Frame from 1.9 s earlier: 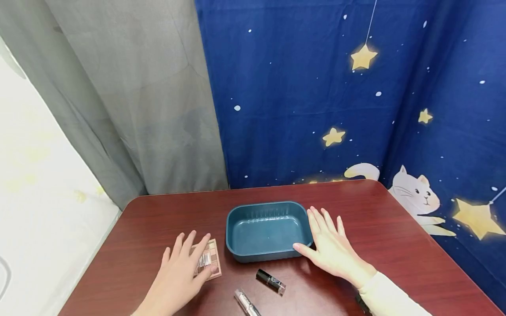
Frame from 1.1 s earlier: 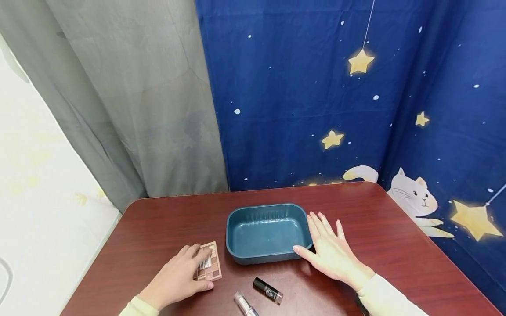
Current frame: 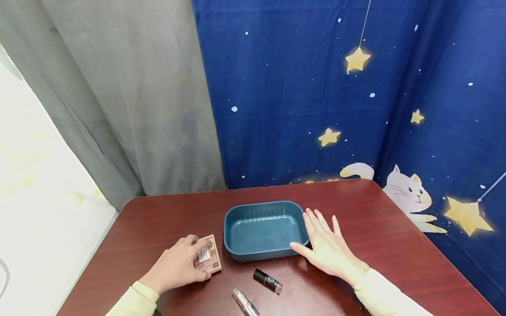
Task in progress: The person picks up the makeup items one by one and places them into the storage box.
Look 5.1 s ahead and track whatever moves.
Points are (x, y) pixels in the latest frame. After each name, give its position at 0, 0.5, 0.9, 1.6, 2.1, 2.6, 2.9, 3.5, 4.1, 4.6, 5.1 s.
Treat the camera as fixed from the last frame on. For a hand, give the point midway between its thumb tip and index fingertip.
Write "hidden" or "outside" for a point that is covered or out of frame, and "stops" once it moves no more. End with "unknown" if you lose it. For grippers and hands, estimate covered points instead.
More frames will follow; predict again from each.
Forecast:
square eyeshadow palette: (201, 256) (200, 248) (204, 240) (222, 224) (237, 221) (247, 220) (250, 222) (250, 226) (250, 231) stops
left hand: (205, 259) (204, 250) (209, 243) (228, 227) (242, 225) (251, 225) (254, 226) (255, 231) (254, 235) stops

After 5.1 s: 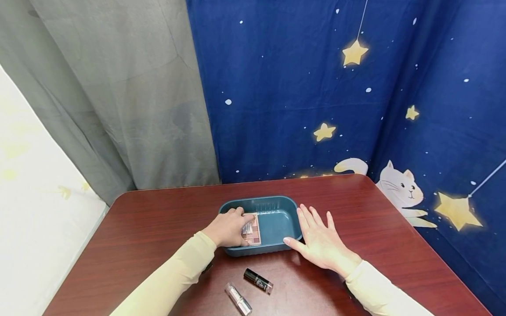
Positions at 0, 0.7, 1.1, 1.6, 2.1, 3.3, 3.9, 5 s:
left hand: (248, 232) (248, 234) (250, 231) (255, 221) (253, 216) (226, 231) unknown

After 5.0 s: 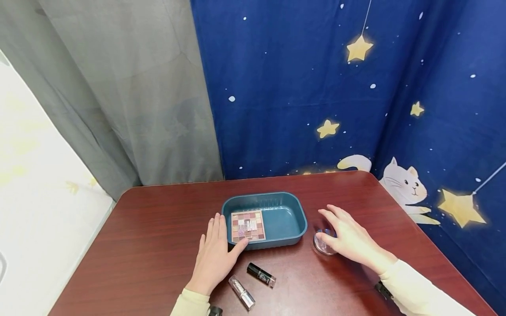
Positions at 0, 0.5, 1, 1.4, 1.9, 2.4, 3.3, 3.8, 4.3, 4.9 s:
round compact with shiny lid: (326, 241) (326, 241) (326, 241) (326, 242) (327, 241) (328, 235) (326, 219) (318, 209) (303, 204) (285, 201)
right hand: (314, 224) (313, 239) (312, 246) (314, 245) (314, 244) (315, 237) (314, 221) (307, 210) (292, 206) (274, 202)

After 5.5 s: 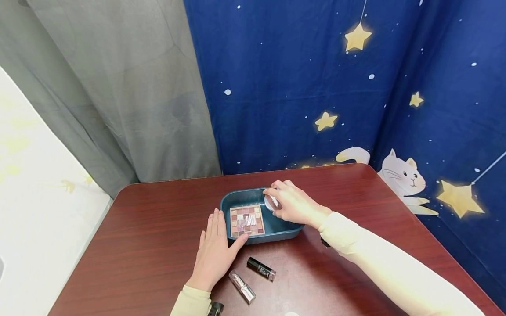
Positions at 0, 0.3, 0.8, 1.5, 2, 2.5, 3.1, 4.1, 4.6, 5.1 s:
round compact with shiny lid: (275, 201) (276, 204) (276, 207) (280, 209) stops
right hand: (264, 204) (265, 208) (266, 212) (268, 213) (269, 213) (270, 213) (267, 208) (281, 200) (288, 203) (290, 206)

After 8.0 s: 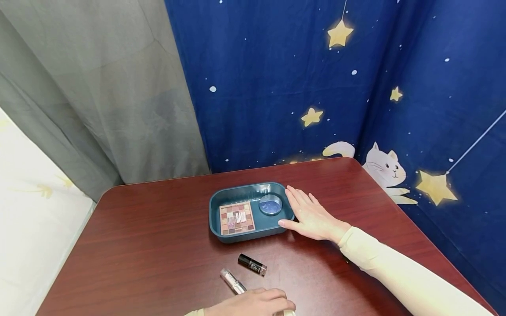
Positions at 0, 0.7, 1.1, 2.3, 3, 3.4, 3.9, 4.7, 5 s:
small round white cosmetic jar: (285, 313) (285, 313) (288, 311) (268, 254) (260, 218) (258, 211) (260, 217) (263, 222) (263, 222)
left hand: outside outside outside (270, 262) (262, 221) (261, 215) (263, 219) (264, 226) (264, 225)

